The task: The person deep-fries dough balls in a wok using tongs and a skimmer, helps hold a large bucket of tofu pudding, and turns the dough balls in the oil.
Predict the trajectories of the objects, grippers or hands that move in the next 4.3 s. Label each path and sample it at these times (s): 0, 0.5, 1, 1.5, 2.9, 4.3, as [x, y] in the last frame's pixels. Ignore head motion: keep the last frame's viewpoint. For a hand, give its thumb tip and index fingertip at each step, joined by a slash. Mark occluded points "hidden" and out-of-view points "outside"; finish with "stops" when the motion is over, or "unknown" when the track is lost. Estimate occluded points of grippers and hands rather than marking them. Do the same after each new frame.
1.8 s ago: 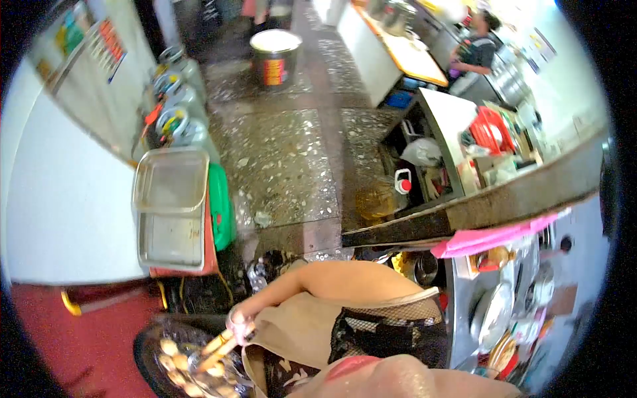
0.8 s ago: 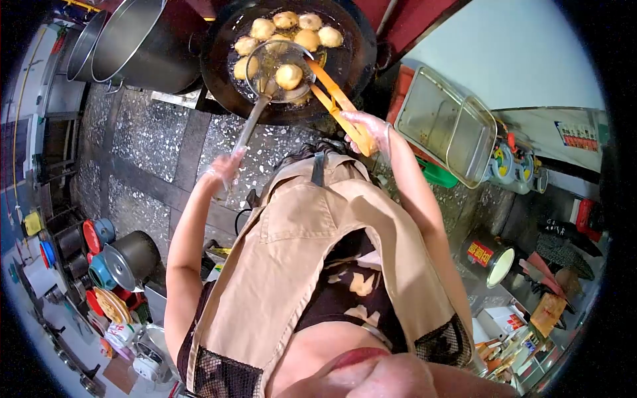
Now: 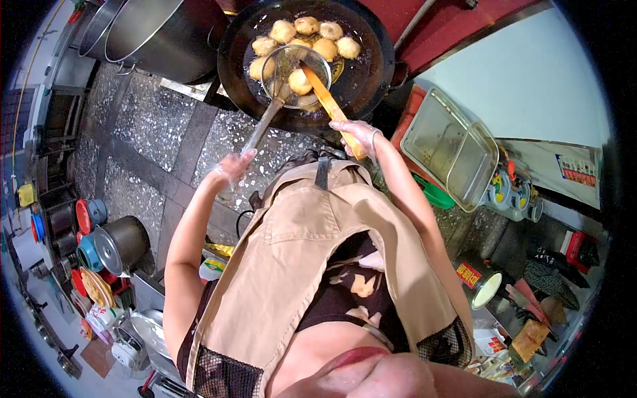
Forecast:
wooden tongs: [332, 109] [335, 108] [325, 105] [317, 99] [374, 91] [371, 94]
fried dough ball: [300, 82] [300, 81] [291, 73] [284, 76] [342, 82] [343, 86]
right hand: [331, 124]/[337, 134] [336, 122]/[343, 132] [328, 128]/[336, 125] [318, 116]/[328, 123] [403, 110]/[403, 88] [399, 113]/[398, 91]

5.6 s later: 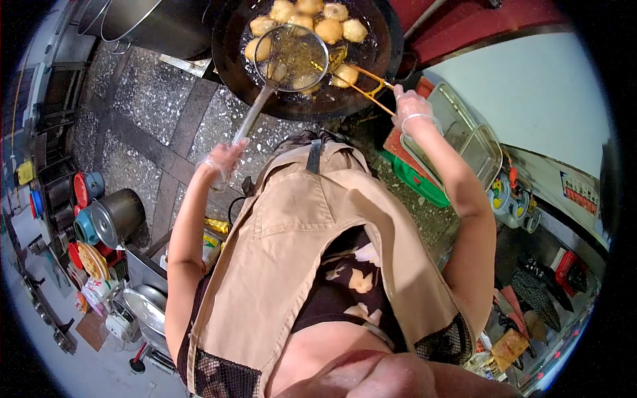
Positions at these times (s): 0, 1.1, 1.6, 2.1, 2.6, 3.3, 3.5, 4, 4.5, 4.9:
wire mesh skimmer: [277, 78] [278, 76] [278, 77] [276, 75] [273, 73] [265, 65] [247, 58] [215, 51] stops
left hand: [247, 140]/[238, 157] [248, 142]/[239, 156] [251, 150]/[241, 157] [251, 153]/[240, 158] [253, 155]/[244, 158] [255, 154]/[247, 156] [249, 149]/[244, 151] [229, 122]/[230, 134] [227, 121]/[227, 135] [227, 119]/[225, 132]

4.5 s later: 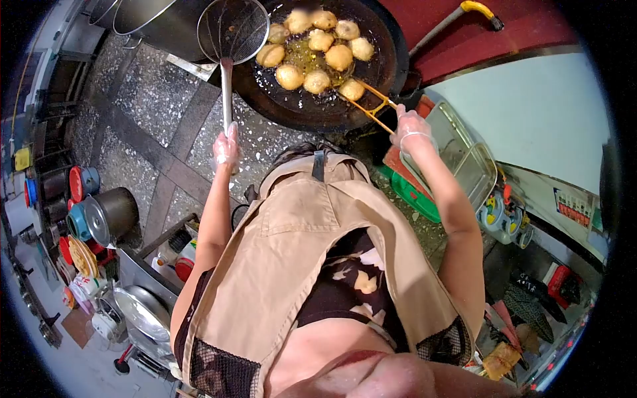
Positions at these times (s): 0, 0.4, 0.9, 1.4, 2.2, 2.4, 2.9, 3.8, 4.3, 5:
wooden tongs: [373, 105] [373, 107] [374, 104] [374, 104] [333, 117] [321, 115] [302, 111] [338, 112] [390, 92] [392, 78]
wire mesh skimmer: [229, 55] [229, 54] [228, 55] [229, 54] [239, 58] [239, 63] [256, 76] stops
fried dough ball: [351, 90] [352, 91] [353, 89] [354, 88] [310, 103] [300, 98] [285, 92] stops
left hand: [234, 126]/[232, 140] [234, 125]/[230, 137] [236, 124]/[237, 137] [234, 125]/[232, 137] [239, 132]/[239, 147] [232, 144]/[233, 159] [226, 148]/[216, 164] [220, 146]/[208, 157] stops
right hand: [400, 134]/[404, 114] [399, 137]/[406, 113] [402, 129]/[405, 109] [400, 130]/[405, 111] [357, 149]/[367, 126] [341, 146]/[353, 126] [317, 141]/[332, 123] [353, 151]/[373, 132] [409, 123]/[423, 106] [404, 102]/[417, 98]

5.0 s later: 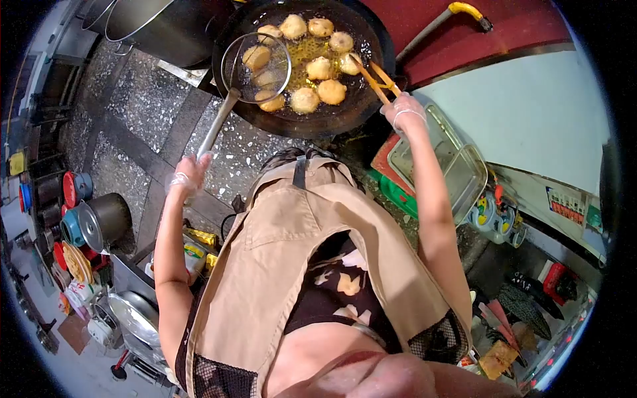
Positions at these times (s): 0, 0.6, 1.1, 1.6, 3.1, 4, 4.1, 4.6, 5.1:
wooden tongs: [377, 83] [371, 75] [322, 50] [314, 44] [302, 43] [322, 48] [325, 51] [310, 96] [320, 107]
fried dough ball: [269, 35] [269, 35] [269, 35] [269, 35] [269, 35] [277, 26] [278, 26] [264, 73] [273, 74]
left hand: [209, 154]/[199, 166] [209, 152]/[198, 162] [210, 154]/[200, 167] [211, 155]/[200, 168] [219, 169]/[209, 179] [218, 171]/[208, 186] [217, 171]/[207, 185] [212, 164]/[201, 179] [211, 163]/[203, 178]
right hand: [389, 107]/[403, 101] [382, 103]/[404, 88] [348, 59]/[350, 37] [327, 62]/[339, 53] [332, 37]/[314, 28] [334, 62]/[337, 66] [340, 63]/[343, 67] [327, 112]/[327, 118] [334, 123]/[332, 130]

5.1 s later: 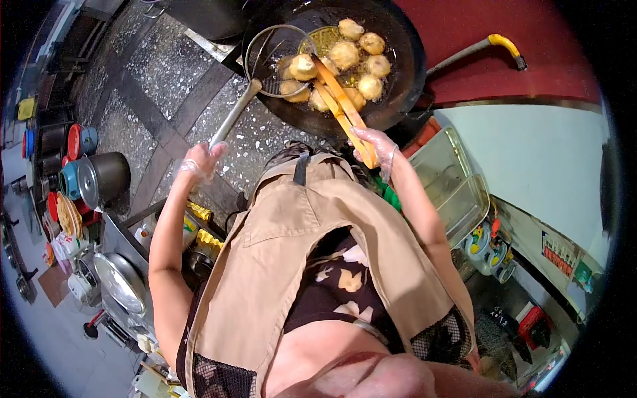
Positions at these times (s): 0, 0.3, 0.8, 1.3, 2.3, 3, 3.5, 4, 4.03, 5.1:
wooden tongs: [343, 108] [333, 94] [322, 89] [334, 97] [436, 177] [446, 151] [409, 123] [404, 120] [404, 120] [367, 97]
fried dough ball: [303, 67] [294, 55] [289, 55] [300, 54] [454, 163] stops
left hand: [223, 143]/[212, 156] [224, 144]/[212, 157] [224, 144]/[211, 155] [223, 144]/[209, 150] [220, 141]/[202, 146] [222, 139]/[207, 148] [223, 139]/[208, 149] [225, 139]/[211, 148] [225, 138]/[211, 147] [221, 141]/[205, 145]
right hand: [354, 128]/[350, 134] [338, 111]/[336, 118] [326, 107]/[327, 110] [339, 118]/[336, 121] [441, 180]/[427, 175] [445, 171]/[427, 155] [405, 148]/[394, 139] [399, 143]/[390, 139] [398, 142]/[389, 139] [367, 126]/[392, 112]

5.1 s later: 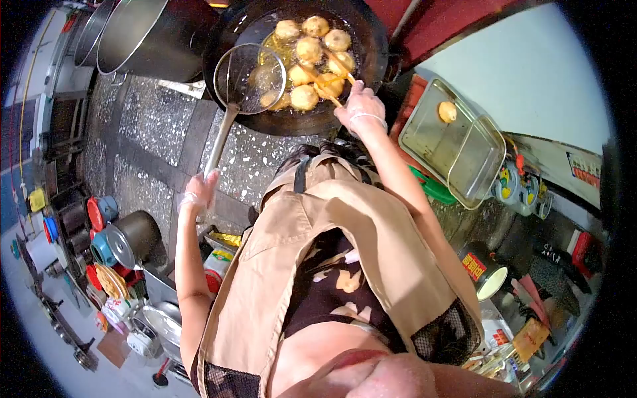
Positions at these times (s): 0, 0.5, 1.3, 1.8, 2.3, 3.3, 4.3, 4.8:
fried dough ball: [310, 51] [311, 45] [310, 41] [287, 42] stops
right hand: [344, 109]/[364, 85] [331, 93]/[344, 100] [329, 88]/[333, 98] [345, 107]/[358, 79] [353, 122]/[379, 94] [362, 112]/[368, 84] [364, 118]/[373, 86] [352, 98]/[365, 73]

